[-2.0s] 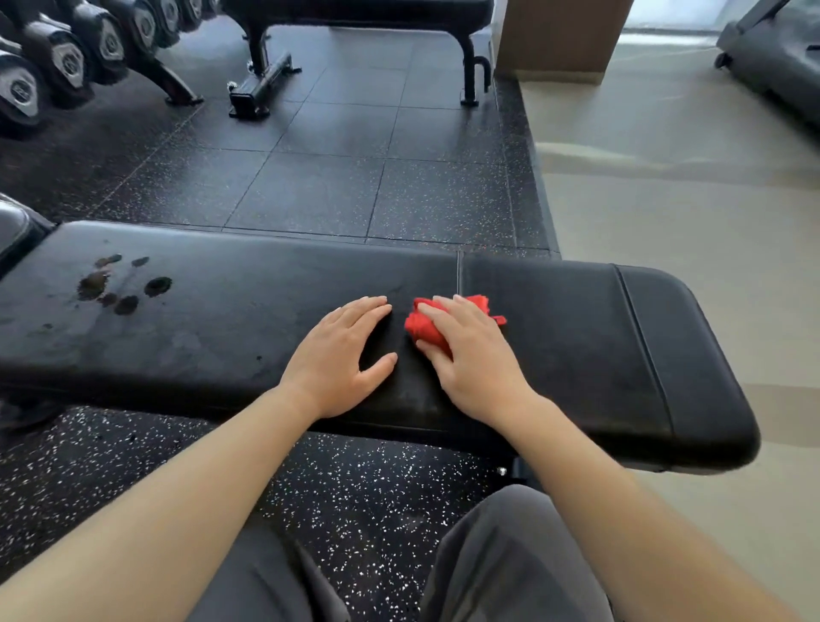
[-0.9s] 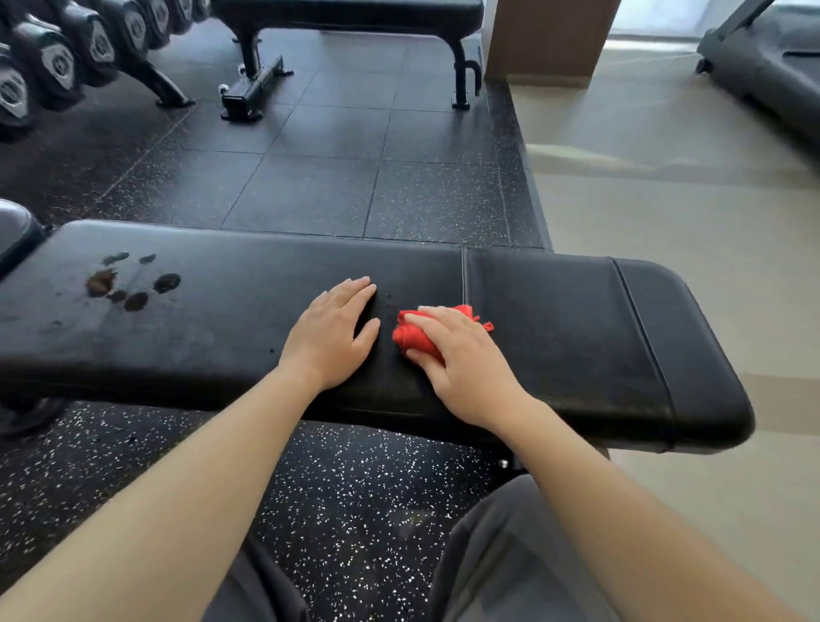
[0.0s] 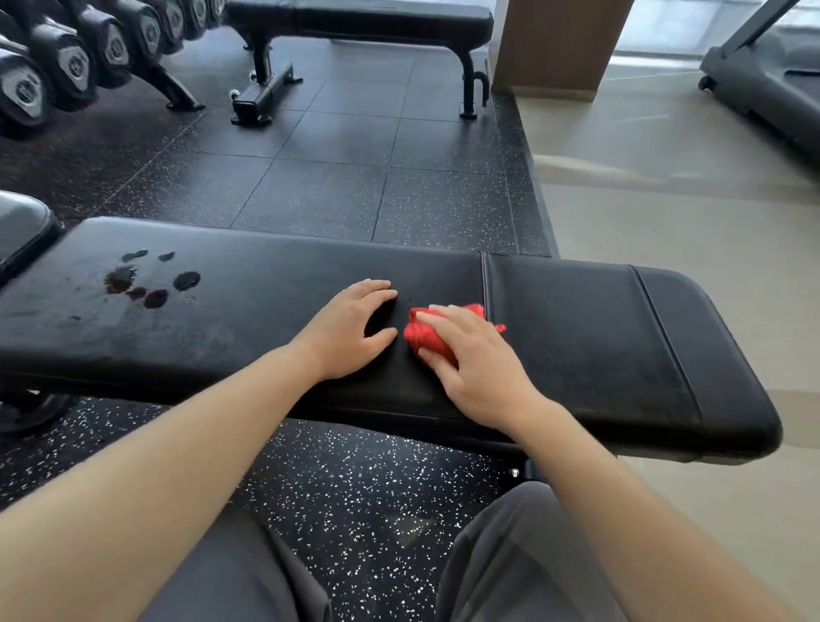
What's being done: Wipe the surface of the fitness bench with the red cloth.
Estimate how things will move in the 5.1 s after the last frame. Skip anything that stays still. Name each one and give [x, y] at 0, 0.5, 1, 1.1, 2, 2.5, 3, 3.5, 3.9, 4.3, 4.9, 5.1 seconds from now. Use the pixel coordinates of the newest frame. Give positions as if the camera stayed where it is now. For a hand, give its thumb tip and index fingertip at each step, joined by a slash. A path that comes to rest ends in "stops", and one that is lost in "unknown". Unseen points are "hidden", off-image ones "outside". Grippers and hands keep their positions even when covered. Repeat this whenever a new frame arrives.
red cloth: [443, 330] [420, 297] [427, 280] [422, 302] [412, 322] [408, 272] [392, 268] [385, 265] [383, 263] [385, 308] [437, 261] [429, 310]
left hand: [393, 326]/[394, 287] [375, 323]/[373, 281] [373, 323]/[364, 277] [373, 324]/[363, 277] [357, 307]/[360, 269] [358, 308]/[360, 273] [342, 298]/[341, 261] [339, 296]/[331, 256] stops
right hand: [420, 350]/[418, 313] [396, 309]/[403, 279] [401, 290]/[409, 262] [400, 318]/[406, 285] [391, 344]/[390, 309] [382, 284]/[389, 256] [369, 281]/[372, 252] [363, 280]/[366, 250] [364, 277]/[363, 248] [366, 323]/[363, 290] [415, 275]/[417, 252] [410, 330]/[405, 294]

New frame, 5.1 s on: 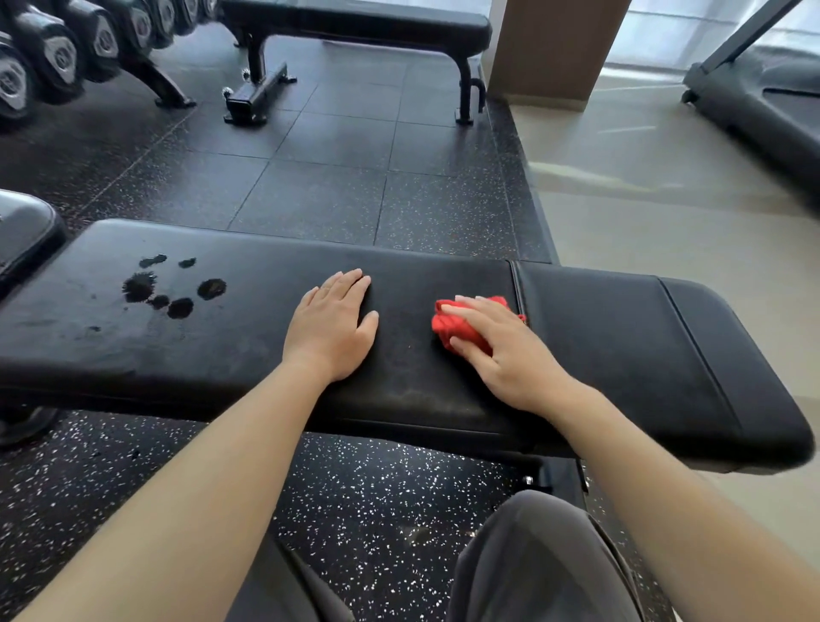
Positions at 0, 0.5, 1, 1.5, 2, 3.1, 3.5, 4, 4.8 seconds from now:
red cloth: [469, 322] [449, 349] [477, 395] [419, 375] [376, 316] [440, 354] [362, 287] [351, 303] [345, 311]
left hand: [370, 305]/[364, 267] [370, 307]/[364, 270] [366, 319]/[364, 283] [349, 322]/[358, 290] [320, 322]/[325, 285] [321, 323]/[325, 284] [318, 307]/[310, 263] [315, 305]/[307, 263] [294, 304]/[294, 269]
right hand: [451, 342]/[443, 305] [423, 368]/[419, 332] [458, 427]/[444, 379] [400, 406]/[393, 361] [347, 334]/[354, 298] [417, 368]/[422, 330] [337, 300]/[346, 267] [335, 315]/[335, 276] [323, 328]/[325, 292]

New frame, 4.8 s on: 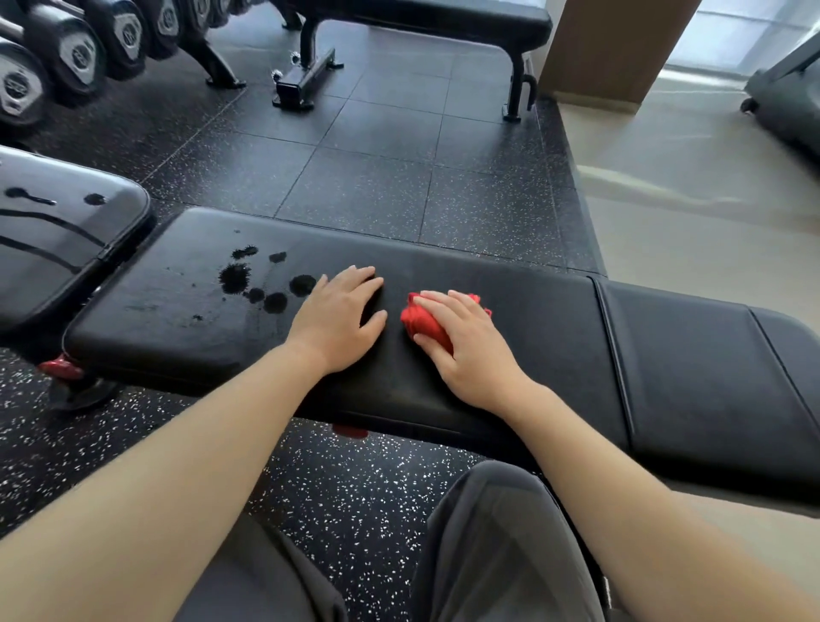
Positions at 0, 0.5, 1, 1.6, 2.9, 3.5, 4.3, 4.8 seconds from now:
red cloth: [437, 319] [412, 264] [403, 242] [456, 380] [438, 366] [389, 336] [388, 249] [379, 309]
left hand: [383, 307]/[381, 270] [378, 308]/[366, 265] [375, 300]/[368, 261] [375, 333]/[369, 288] [362, 335]/[361, 303] [332, 292]/[337, 253] [331, 284]/[327, 242] [329, 281]/[328, 242]
right hand: [417, 335]/[416, 298] [391, 275]/[398, 245] [388, 249]/[393, 227] [435, 403]/[427, 357] [414, 386]/[404, 350] [363, 349]/[376, 312] [369, 257]/[379, 233] [358, 328]/[365, 291]

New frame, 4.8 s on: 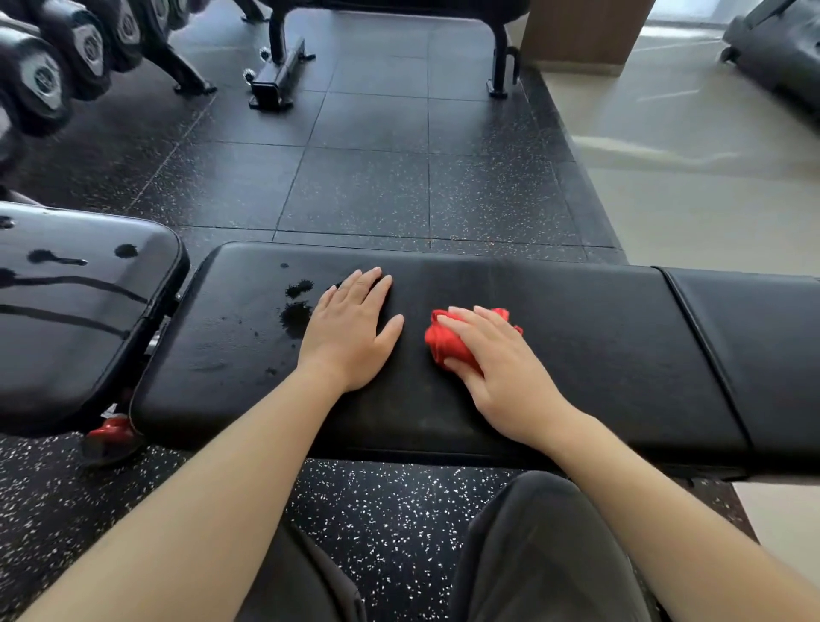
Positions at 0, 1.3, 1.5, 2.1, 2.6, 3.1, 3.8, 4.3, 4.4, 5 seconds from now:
red cloth: [463, 336] [464, 328] [496, 293] [480, 409] [535, 305] [505, 380] [430, 373] [411, 371] [410, 366] [400, 304]
left hand: [397, 309]/[386, 267] [394, 313]/[386, 273] [394, 312]/[386, 272] [393, 313]/[385, 273] [395, 312]/[387, 273] [395, 310]/[388, 271] [339, 329]/[338, 288] stops
right hand: [446, 360]/[440, 317] [443, 344]/[446, 310] [484, 302]/[485, 270] [464, 437]/[452, 380] [522, 311]/[516, 275] [485, 398]/[476, 349] [401, 393]/[401, 340] [385, 394]/[384, 341] [383, 385]/[382, 335] [373, 315]/[380, 273]

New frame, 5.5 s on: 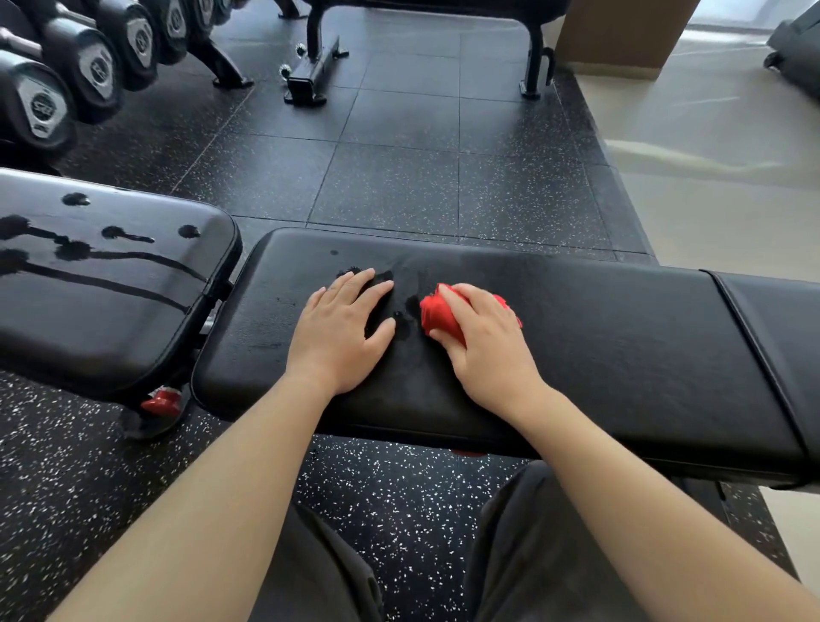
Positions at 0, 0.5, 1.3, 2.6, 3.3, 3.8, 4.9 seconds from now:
red cloth: [456, 314] [447, 278] [449, 318] [456, 386] [508, 288] [472, 392] [458, 388]
right hand: [433, 330]/[441, 287] [423, 285]/[428, 255] [430, 337]/[424, 296] [444, 392]/[423, 358] [495, 292]/[498, 257] [455, 409]/[448, 356] [450, 402]/[443, 348]

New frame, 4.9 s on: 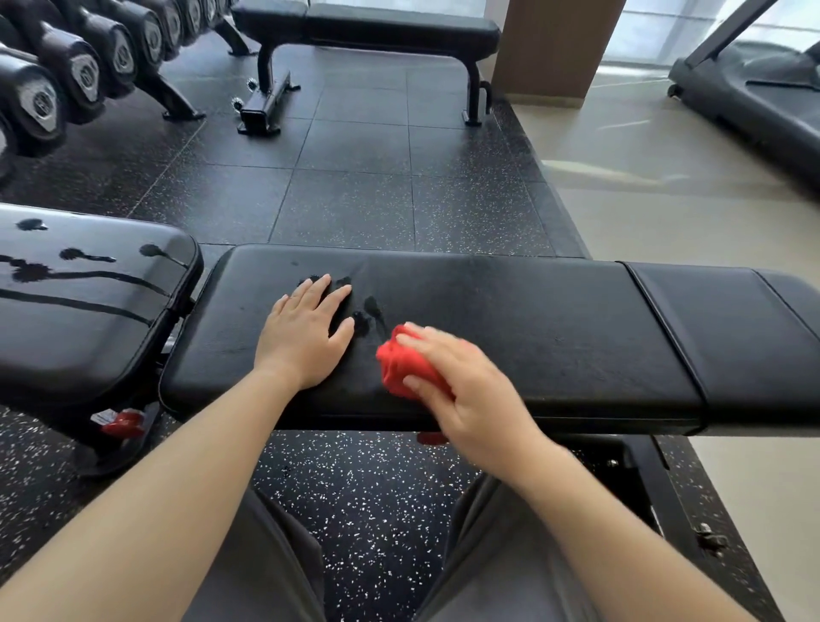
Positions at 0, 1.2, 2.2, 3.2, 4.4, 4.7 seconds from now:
red cloth: [411, 365] [434, 313] [413, 363] [424, 374] [361, 342] [360, 300]
left hand: [348, 314]/[345, 279] [350, 313]/[346, 277] [338, 325]/[346, 291] [338, 326]/[346, 292] [297, 315]/[305, 279] [296, 317]/[305, 281]
right hand: [404, 376]/[396, 334] [432, 310]/[416, 288] [400, 374]/[395, 339] [400, 401]/[399, 351] [326, 356]/[336, 317] [327, 307]/[338, 263]

